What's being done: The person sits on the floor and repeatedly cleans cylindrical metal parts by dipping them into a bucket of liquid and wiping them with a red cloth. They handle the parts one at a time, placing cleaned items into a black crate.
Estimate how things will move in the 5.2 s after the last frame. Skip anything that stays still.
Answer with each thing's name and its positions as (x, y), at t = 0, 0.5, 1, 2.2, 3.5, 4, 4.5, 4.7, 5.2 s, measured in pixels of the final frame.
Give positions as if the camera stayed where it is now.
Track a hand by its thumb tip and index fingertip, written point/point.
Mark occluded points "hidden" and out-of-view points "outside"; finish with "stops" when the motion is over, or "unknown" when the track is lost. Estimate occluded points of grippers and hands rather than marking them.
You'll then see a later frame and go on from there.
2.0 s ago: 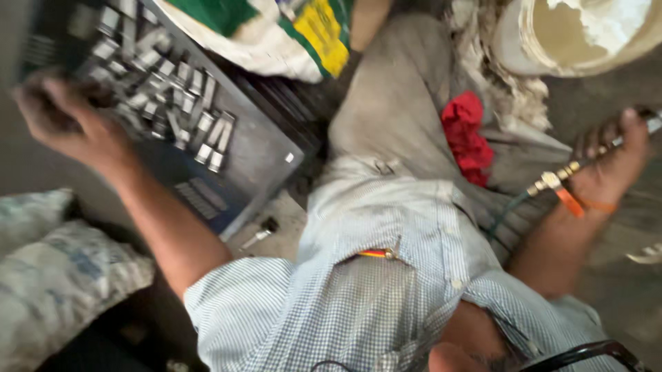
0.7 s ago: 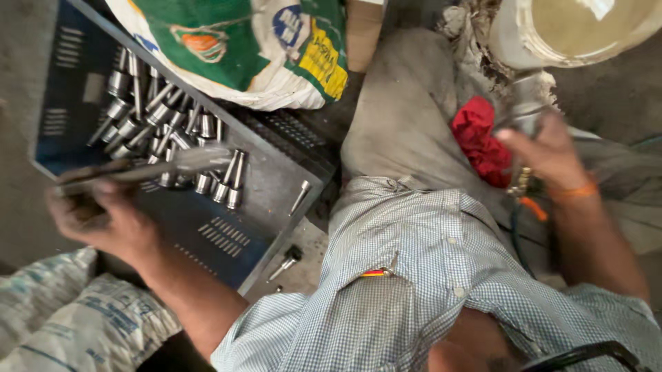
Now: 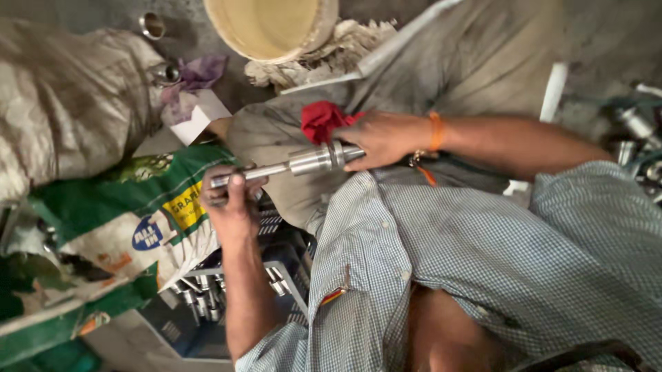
air hose with steel adapter and orange valve: (350, 154) (342, 157) (340, 159) (343, 73) outside (367, 65) (310, 61) (283, 46) (256, 20)
steel cylindrical part with shaft: (281, 167) (278, 170) (274, 167) (276, 56) outside outside (265, 4) outside outside
left hand: (237, 174)/(236, 171) (226, 178)/(231, 189) (224, 183)/(218, 177) (216, 95)/(234, 25) (377, 117)/(373, 101) (333, 67)/(349, 24) (262, 40)/(288, 49) (244, 25)/(287, 16) outside
right hand: (353, 171)/(343, 145) (346, 172)/(335, 148) (344, 183)/(324, 168) (340, 98)/(328, 79) (342, 13)/(357, 22) (356, 86)/(365, 89) (356, 79)/(343, 56) (322, 92)/(301, 51) (300, 85)/(276, 26)

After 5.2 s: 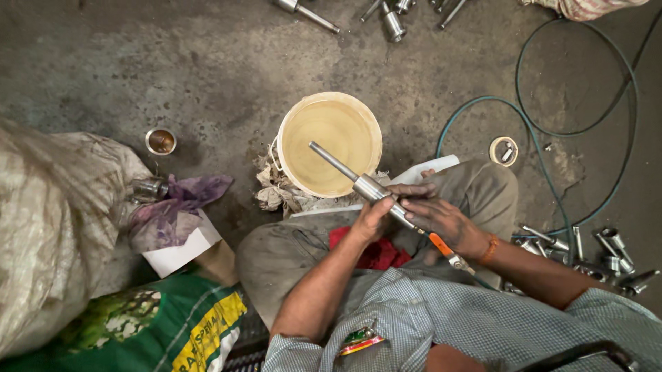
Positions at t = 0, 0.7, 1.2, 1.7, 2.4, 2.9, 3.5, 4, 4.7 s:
air hose with steel adapter and orange valve: (399, 212) (398, 206) (407, 182) (405, 168) (373, 152) (360, 148) (410, 216) (433, 285) (436, 305)
steel cylindrical part with shaft: (354, 177) (348, 174) (350, 164) (347, 158) (322, 148) (315, 145) (356, 184) (383, 251) (387, 277)
left hand: (389, 200)/(422, 191) (374, 191)/(418, 180) (385, 187)/(405, 170) (385, 189)/(393, 163) (400, 195)/(407, 176) (392, 191)/(400, 171) (358, 183)/(392, 188) (387, 260)/(409, 259) (393, 283)/(422, 280)
right hand: (428, 265)/(407, 215) (428, 253)/(406, 206) (458, 188)/(416, 176) (466, 163)/(416, 163) (420, 143)/(384, 149) (403, 139)/(373, 142) (441, 250)/(429, 217) outside outside

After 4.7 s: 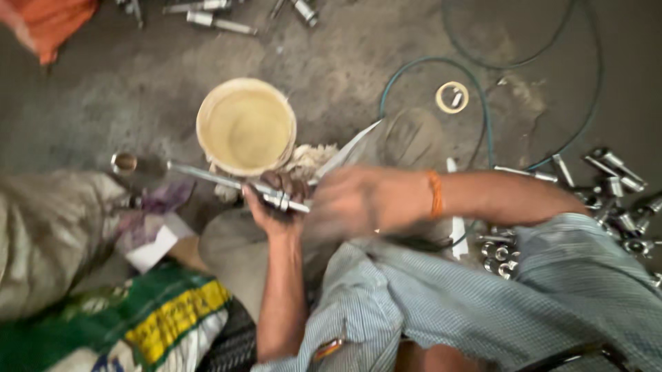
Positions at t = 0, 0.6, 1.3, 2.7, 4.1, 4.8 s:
air hose with steel adapter and orange valve: (296, 206) (288, 204) (323, 164) (325, 161) (325, 140) (311, 121)
steel cylindrical part with shaft: (233, 184) (211, 181) (276, 135) (284, 131) (336, 3) hidden
left hand: (240, 188)/(277, 186) (211, 188)/(254, 188) (295, 120)/(290, 122) (271, 116)/(253, 108) (330, 5)/outside outside
right hand: (347, 245)/(310, 238) (346, 191)/(344, 166) (315, 180)/(315, 163) (323, 179)/(306, 150) (329, 157)/(313, 126) (321, 136)/(304, 110)

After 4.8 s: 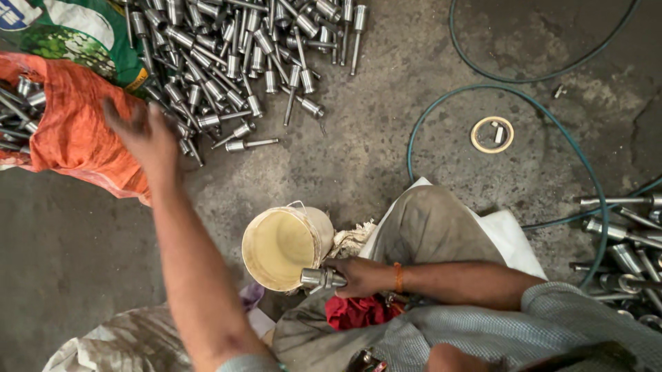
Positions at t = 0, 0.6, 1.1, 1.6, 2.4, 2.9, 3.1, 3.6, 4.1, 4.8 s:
air hose with steel adapter and orange valve: (329, 278) (350, 285) (387, 255) (385, 275) (330, 359) outside outside outside outside outside
left hand: (154, 101)/(99, 94) outside outside outside outside outside outside outside outside outside
right hand: (340, 295)/(321, 265) (347, 305)/(337, 278) (359, 235)/(374, 240) (356, 255)/(369, 264) outside/(316, 352) outside outside outside outside outside

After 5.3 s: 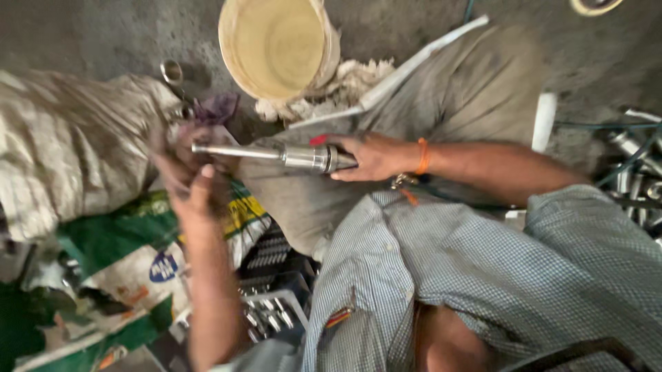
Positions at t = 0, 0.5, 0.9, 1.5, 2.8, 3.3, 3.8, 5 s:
air hose with steel adapter and orange valve: (341, 160) (352, 133) (349, 123) (375, 41) (328, 108) (299, 91) (288, 84) (295, 45)
steel cylindrical part with shaft: (273, 154) (292, 111) (286, 92) outside (285, 65) (258, 57) (252, 55) (254, 39)
left hand: (210, 176)/(166, 133) (263, 113)/(297, 51) (271, 96)/(307, 50) (396, 145)/(390, 130) (298, 92)/(320, 95) (277, 80)/(307, 67) (259, 76)/(303, 62) (262, 74)/(299, 39)
right hand: (340, 177)/(326, 145) (357, 162)/(346, 153) (351, 148)/(345, 140) (350, 51)/(360, 56) (363, 130)/(343, 114) (326, 144)/(306, 96) (321, 141)/(299, 92) (328, 27)/(315, 52)

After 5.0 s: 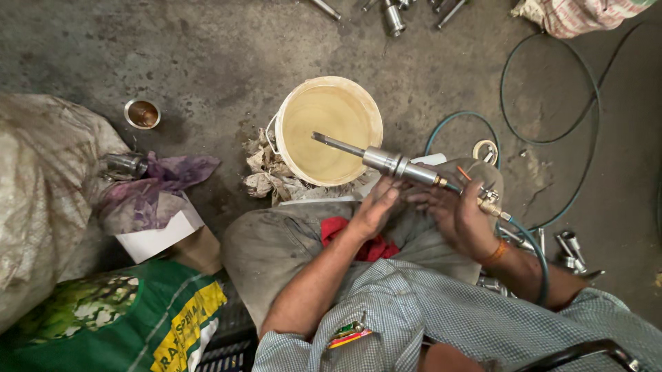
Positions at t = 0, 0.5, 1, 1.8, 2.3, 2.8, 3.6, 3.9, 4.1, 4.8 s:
air hose with steel adapter and orange valve: (419, 174) (414, 160) (383, 146) (368, 143) (375, 210) (446, 271) (398, 211) (423, 207) (401, 218) (401, 196)
steel cylindrical part with shaft: (361, 153) (356, 145) (331, 138) (323, 136) (337, 163) (355, 177) (387, 201) (404, 169) (389, 186) (379, 160)
left hand: (395, 192)/(413, 168) (391, 194)/(403, 155) (391, 185)/(406, 168) (378, 180)/(395, 168) (339, 179)/(366, 182) unknown
right hand: (481, 178)/(415, 179) (483, 156)/(411, 166) (442, 136)/(390, 150) (419, 138)/(391, 137) (397, 254)/(401, 219) (449, 259)/(439, 242) (401, 225)/(402, 199) (414, 224)/(407, 199) (402, 233)/(388, 212) (391, 212)/(386, 189)

